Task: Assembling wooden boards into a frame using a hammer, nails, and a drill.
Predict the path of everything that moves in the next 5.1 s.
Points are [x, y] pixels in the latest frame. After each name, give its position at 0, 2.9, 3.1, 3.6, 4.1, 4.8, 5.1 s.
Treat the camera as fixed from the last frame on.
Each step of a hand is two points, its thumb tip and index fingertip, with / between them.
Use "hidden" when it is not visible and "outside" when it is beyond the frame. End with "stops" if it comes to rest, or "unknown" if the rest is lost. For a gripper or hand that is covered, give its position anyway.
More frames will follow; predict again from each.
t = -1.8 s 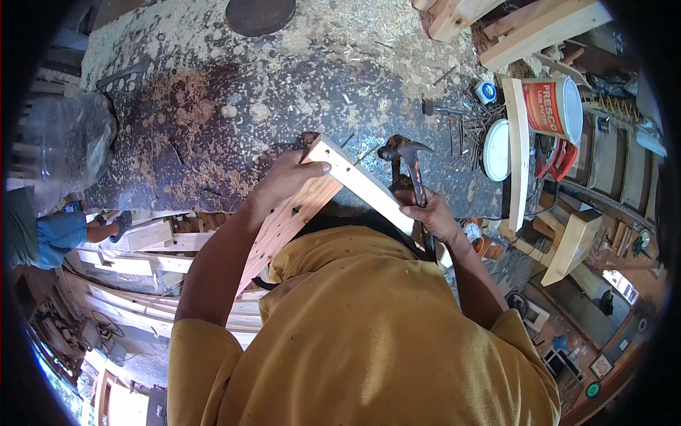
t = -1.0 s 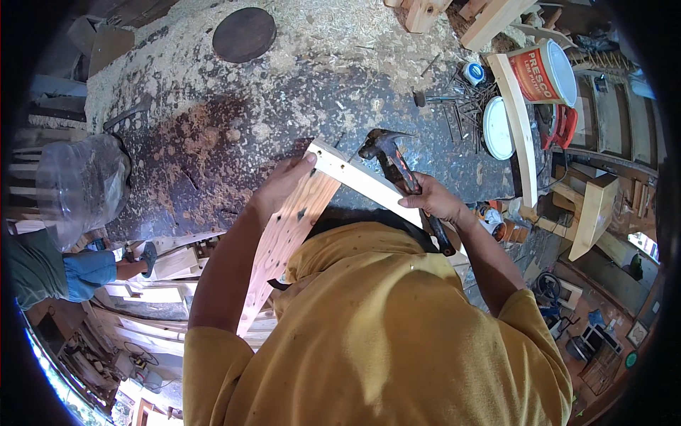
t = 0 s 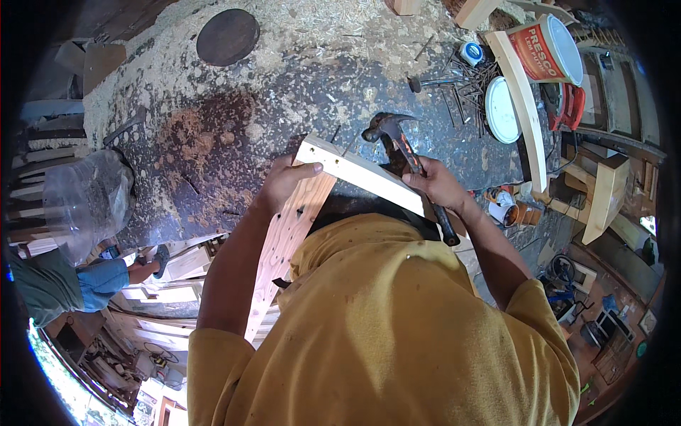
L-shaped wooden frame: [306, 196] [302, 208] [305, 212] [303, 208] [311, 210] [309, 203] [306, 206]
claw hammer: [409, 160] [490, 85] [402, 147] [378, 170] [379, 169] [376, 161] [377, 127]
left hand: [320, 167]/[326, 163] [311, 178]/[315, 170] [314, 178]/[318, 172] [312, 178]/[317, 169] [300, 190]/[292, 201] [302, 176]/[289, 191] [310, 167]/[293, 155]
right hand: [405, 179]/[407, 176] [484, 96]/[483, 107] [445, 139]/[448, 148] [404, 166]/[406, 175] [425, 142]/[434, 150] [390, 162]/[405, 175] [393, 118]/[407, 138]

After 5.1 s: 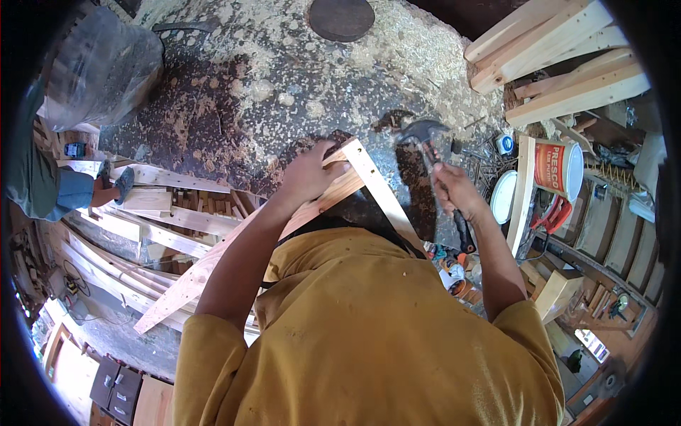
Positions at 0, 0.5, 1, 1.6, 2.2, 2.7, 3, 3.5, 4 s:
L-shaped wooden frame: [325, 199] [334, 202] [318, 203] [301, 193] [316, 194] [297, 196] stops
claw hammer: [436, 165] [422, 158] [418, 164] [444, 189] [461, 201] [461, 201] [432, 189] [458, 193] [476, 187]
metal nail punch: [468, 153] [468, 153] [468, 153] [468, 153] [452, 136] [418, 142] [382, 142] [390, 146] [392, 150]
left hand: [350, 167]/[333, 149] [357, 169]/[333, 162] [348, 171]/[326, 168] [331, 170]/[332, 163] [366, 154]/[358, 139] [416, 128]/[415, 131] [388, 141]/[390, 138] [397, 143]/[397, 141] [393, 158]/[387, 161]
right hand: [438, 164]/[440, 184] [413, 170]/[419, 186] [409, 183]/[418, 197] [423, 204]/[426, 213] [460, 152]/[459, 147] [426, 166]/[427, 159] [424, 203]/[430, 192] [447, 205]/[445, 203] [470, 194]/[463, 197]

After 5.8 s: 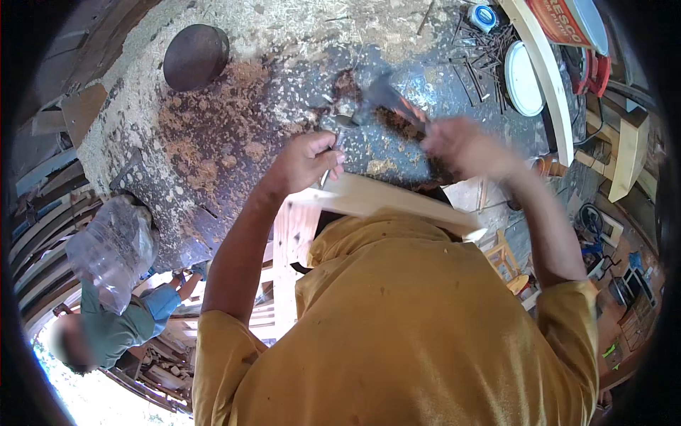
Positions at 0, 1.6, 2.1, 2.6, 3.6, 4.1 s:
claw hammer: [415, 117] [507, 88] [571, 58] [465, 146] [473, 111] [567, 125]
metal nail punch: [334, 149] [297, 142] [307, 139] [302, 149] [316, 165] [332, 161]
left hand: [342, 156]/[337, 163] [307, 150]/[307, 164] [315, 153]/[311, 165] [310, 162]/[304, 176] [323, 170]/[319, 179] [331, 176]/[323, 185]
right hand: [491, 100]/[489, 97] [488, 14]/[489, 32] unknown

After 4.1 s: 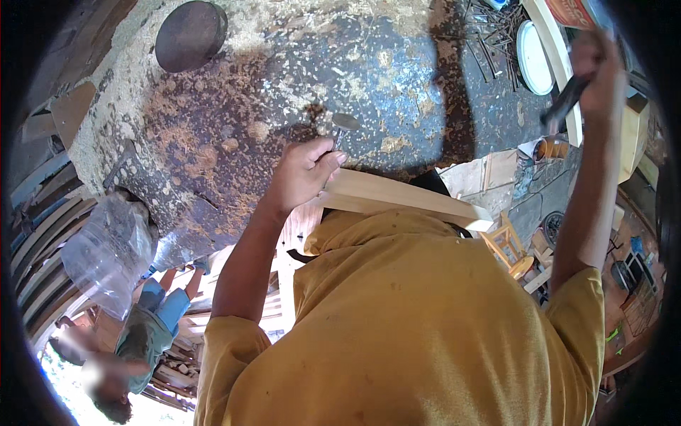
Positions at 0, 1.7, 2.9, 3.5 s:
L-shaped wooden frame: [304, 224] [304, 224] [299, 242] [299, 258]
claw hammer: [575, 91] [525, 55] [447, 20] [437, 9]
metal nail punch: [337, 141] [292, 146] [444, 45] [440, 56]
left hand: [336, 157]/[328, 168] [303, 158]/[303, 170] [280, 199]/[281, 193] [257, 199]/[268, 196]
right hand: [560, 43]/[550, 41] [482, 22]/[495, 36] [437, 12]/[438, 16] [423, 95]/[422, 56]

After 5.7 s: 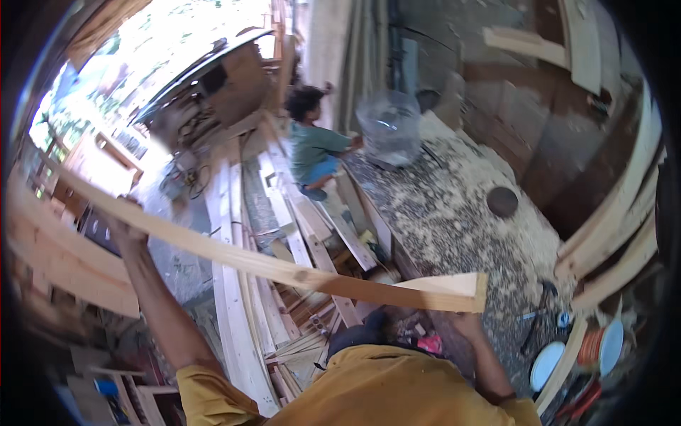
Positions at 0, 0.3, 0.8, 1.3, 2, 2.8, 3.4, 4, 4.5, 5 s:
L-shaped wooden frame: [266, 268] [178, 240] [151, 201] [254, 228] [332, 283] [335, 312] [341, 304] [394, 298] [432, 278] [402, 289]
left hand: [104, 207]/[116, 205] [99, 212]/[122, 199] [132, 234]/[164, 229] [236, 242]/[231, 247] [253, 267]/[254, 281] [296, 310]/[310, 303] [262, 310]/[264, 308] [366, 307]/[370, 281] [466, 303]/[475, 284] [436, 312]/[433, 281]
right hand: [441, 309]/[444, 296] [474, 229]/[474, 214] unknown

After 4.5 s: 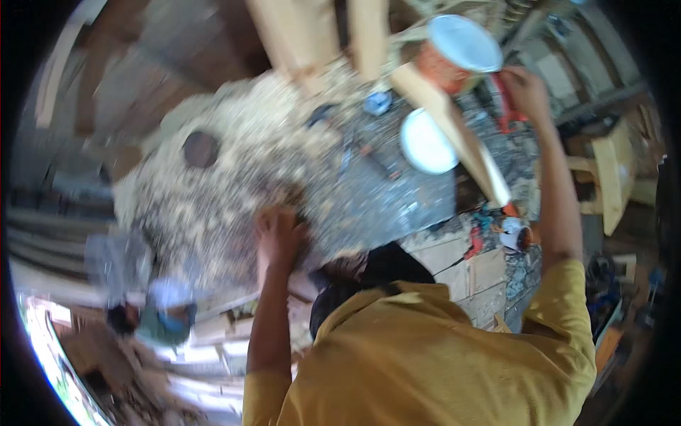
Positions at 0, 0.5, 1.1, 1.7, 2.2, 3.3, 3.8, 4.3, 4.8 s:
L-shaped wooden frame: [263, 272] [268, 311] [266, 314] [264, 329] [283, 284] [240, 346] [250, 353] [250, 355] [247, 360]
wooden glue stick: hidden hidden hidden hidden [511, 49] [261, 282] [244, 290] [240, 294] [241, 305]
left hand: [304, 230]/[287, 211] [305, 269]/[267, 270] [300, 238]/[264, 233] [289, 237]/[258, 234] [292, 244]/[281, 237] [224, 332]/[228, 312] [231, 347]/[236, 325] [229, 350]/[234, 326] [225, 354]/[228, 329]
right hand: [510, 77]/[508, 70] [461, 60]/[466, 66] [494, 51]/[489, 49] [473, 47]/[474, 51] [532, 81]/[521, 74] [301, 261]/[281, 256] [284, 266]/[262, 266] [278, 267]/[258, 266] [279, 271]/[260, 272]

